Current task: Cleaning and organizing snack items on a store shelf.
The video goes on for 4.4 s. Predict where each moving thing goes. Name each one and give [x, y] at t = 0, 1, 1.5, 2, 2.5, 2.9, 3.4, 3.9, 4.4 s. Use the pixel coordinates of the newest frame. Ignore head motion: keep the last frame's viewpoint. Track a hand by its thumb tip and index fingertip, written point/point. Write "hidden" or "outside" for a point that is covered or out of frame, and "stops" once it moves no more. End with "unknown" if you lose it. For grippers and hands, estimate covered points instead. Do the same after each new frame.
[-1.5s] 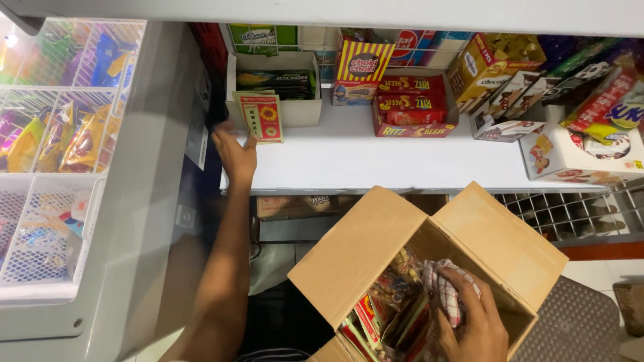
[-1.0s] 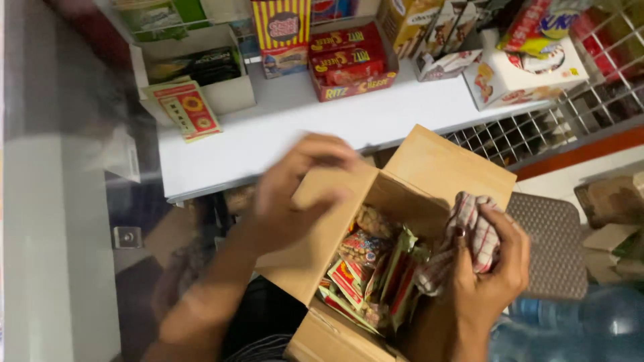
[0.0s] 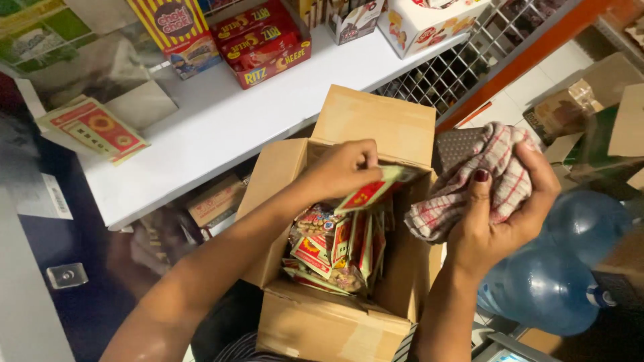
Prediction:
red and white checkered cloth: [483, 181] [411, 196] [419, 240] [483, 233] [395, 189] [371, 198] [377, 196] [358, 201] [383, 219]
red and green sunflower seed packet: [372, 190] [363, 143] [399, 148] [402, 202] [362, 201] [345, 158] [350, 175] [346, 162] [348, 182]
left hand: [380, 178]/[370, 174] [322, 113]/[338, 102] [333, 134]/[312, 96] [405, 219]/[420, 178] [357, 158]/[398, 171] [310, 121]/[356, 102] [318, 145]/[368, 146] [318, 138]/[355, 140] [340, 151]/[347, 135]
right hand: [482, 169]/[520, 154] [411, 195]/[425, 169] [431, 196]/[436, 180] [461, 230]/[468, 191] [397, 203]/[396, 170] [366, 220]/[354, 189] [372, 215]/[371, 176] [366, 207]/[366, 174] [376, 202]/[393, 171]

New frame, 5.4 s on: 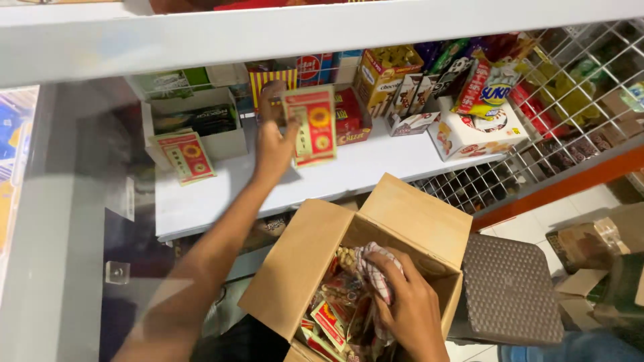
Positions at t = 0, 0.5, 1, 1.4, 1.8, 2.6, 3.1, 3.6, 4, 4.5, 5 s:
red and white checkered cloth: [376, 269] [369, 274] [370, 275] [371, 275] [372, 273] [375, 275] [375, 275] [452, 265] [486, 275] [480, 280] [493, 276]
red and green sunflower seed packet: [311, 126] [281, 116] [286, 115] [279, 115] [279, 124] [288, 118] [286, 120] [289, 103] stops
red and green sunflower seed packet: hidden hidden hidden hidden hidden hidden hidden hidden hidden [385, 270] [433, 234]
left hand: [298, 122]/[285, 87] [270, 116]/[271, 97] [274, 112]/[284, 96] [277, 103]/[289, 86] [285, 110]/[292, 96] [292, 98]/[295, 91] [289, 97]/[298, 82] [362, 172]/[380, 163] [366, 297]/[369, 296] [384, 263]/[376, 254] [435, 206]/[431, 209]
right hand: [375, 293]/[372, 255] [372, 297]/[366, 259] [371, 298]/[363, 261] [376, 304]/[365, 262] [377, 300]/[366, 262] [376, 299]/[367, 261] [378, 299]/[370, 262] [441, 268]/[462, 250] [493, 272]/[527, 273] [480, 273]/[520, 273] [492, 275]/[532, 275]

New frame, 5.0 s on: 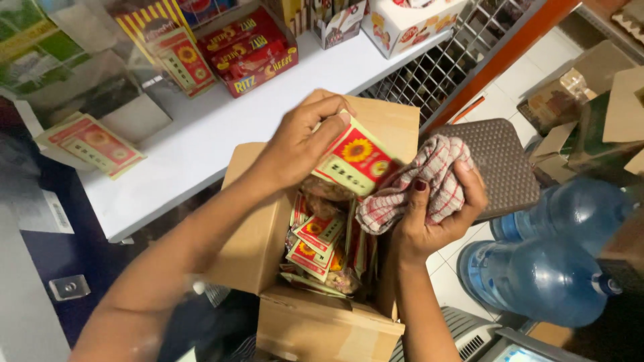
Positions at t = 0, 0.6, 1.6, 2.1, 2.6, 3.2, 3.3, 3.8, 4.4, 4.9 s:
red and white checkered cloth: [423, 183] [423, 176] [442, 236] [400, 178] [350, 150] [410, 139] [381, 148] [367, 163] [340, 193] [339, 183]
red and green sunflower seed packet: [356, 159] [384, 167] [407, 165] [366, 128] [351, 107] [368, 143] [352, 124] [372, 121] [305, 126] [335, 118]
left hand: [348, 128]/[349, 133] [366, 143]/[407, 129] [362, 120]/[413, 112] [339, 117]/[392, 120] [305, 124]/[358, 132] [330, 125]/[380, 126] [326, 122]/[374, 121] [337, 141]/[371, 139] [299, 113]/[324, 103] [309, 117]/[318, 100]
right hand: [421, 182]/[458, 170] [411, 177]/[435, 153] [450, 192]/[448, 179] [411, 181]/[395, 137] [340, 162]/[335, 129] [397, 141]/[416, 107] [377, 156]/[389, 119] [367, 167]/[378, 136] [345, 199]/[334, 159] [353, 197]/[360, 162]

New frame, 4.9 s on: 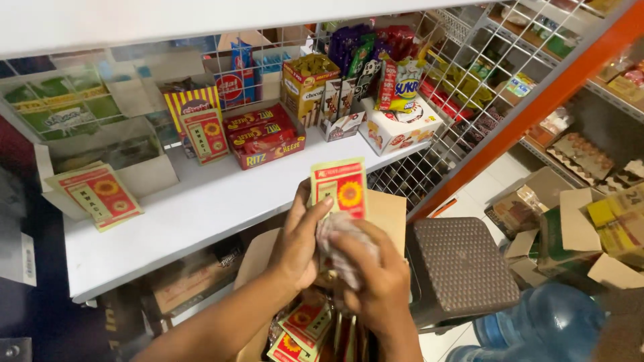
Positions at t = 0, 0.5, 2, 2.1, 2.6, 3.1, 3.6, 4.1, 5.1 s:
red and white checkered cloth: [342, 249] [341, 257] [324, 260] [325, 260] [329, 260] [330, 260] [330, 259] [336, 256] [418, 225]
red and green sunflower seed packet: [339, 199] [340, 201] [92, 217] [89, 215] [90, 211] [94, 212] [88, 214] [99, 209] [141, 224]
left hand: [320, 196]/[327, 185] [323, 197]/[355, 195] [80, 221]/[55, 207] [86, 222]/[40, 205] [106, 228]/[42, 221] [101, 240]/[52, 214] [92, 247]/[35, 215] [100, 233]/[45, 208] [351, 303]/[349, 304]
right hand: [352, 264]/[361, 233] [350, 264]/[342, 233] [333, 284]/[314, 246] [337, 286]/[314, 246] [336, 286]/[318, 246] [336, 288]/[320, 248] [340, 290]/[320, 246] [343, 284]/[325, 242] [416, 216]/[440, 205]

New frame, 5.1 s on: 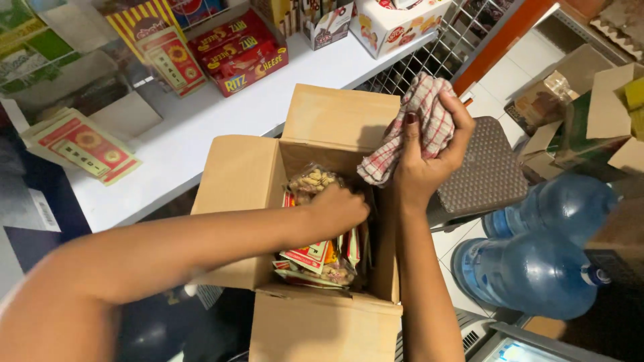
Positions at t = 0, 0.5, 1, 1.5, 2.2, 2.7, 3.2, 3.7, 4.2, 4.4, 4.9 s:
red and white checkered cloth: [415, 126] [542, 134] [388, 167] [415, 146] [339, 209] [332, 202] [374, 217] [373, 188] [379, 186] [353, 205] [346, 213]
red and green sunflower seed packet: hidden [378, 214] [370, 140] [370, 164] [353, 143] [360, 151] [360, 164] [363, 177] [358, 188] [372, 169] [352, 145]
left hand: [347, 217]/[345, 218] [386, 175]/[384, 168] [350, 148]/[379, 130] [357, 149]/[384, 149] [327, 117]/[379, 122] [344, 146]/[382, 158] [357, 159]/[368, 155] [357, 156]/[379, 156] [354, 157]/[382, 175] [349, 148]/[383, 164] [326, 130]/[356, 130]
right hand: [412, 115]/[443, 97] [525, 130]/[592, 128] [386, 157]/[408, 132] [407, 149]/[417, 119] [353, 231]/[332, 200] [344, 224]/[324, 198] [374, 208]/[377, 174] [362, 197]/[370, 165] [372, 205]/[367, 173] [367, 208]/[362, 179] [360, 217]/[349, 186]

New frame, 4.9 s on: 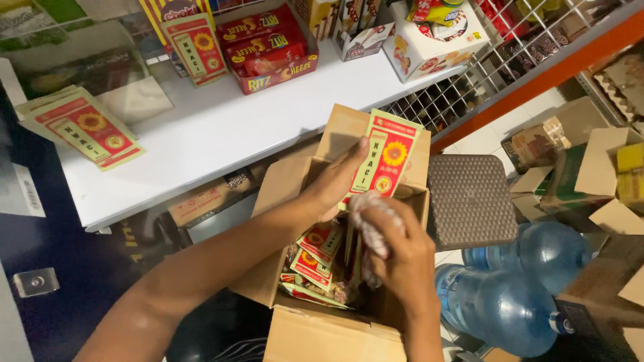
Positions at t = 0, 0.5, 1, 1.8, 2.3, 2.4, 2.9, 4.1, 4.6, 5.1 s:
red and white checkered cloth: [372, 229] [371, 226] [379, 219] [370, 223] [367, 230] [368, 229] [369, 230] [483, 247] [515, 242] [447, 208]
red and green sunflower seed packet: [383, 161] [399, 186] [222, 133] [90, 154] [92, 149] [91, 145] [92, 143] [157, 177] stops
red and green sunflower seed packet: hidden hidden hidden hidden hidden hidden hidden hidden [406, 205] [401, 192]
left hand: [363, 142]/[388, 146] [384, 159]/[399, 181] [229, 139]/[214, 122] [89, 156]/[57, 147] [106, 167]/[47, 149] [105, 171]/[41, 144] [95, 171]/[23, 142] [378, 236]/[373, 230] [423, 185]/[409, 179] [390, 164]/[419, 156]
right hand: [384, 235]/[382, 204] [378, 236]/[376, 207] [372, 244]/[373, 208] [370, 250]/[362, 212] [369, 258]/[358, 221] [369, 259]/[357, 221] [374, 261]/[360, 219] [466, 233]/[518, 243] [493, 237]/[550, 239] [440, 205]/[465, 180]

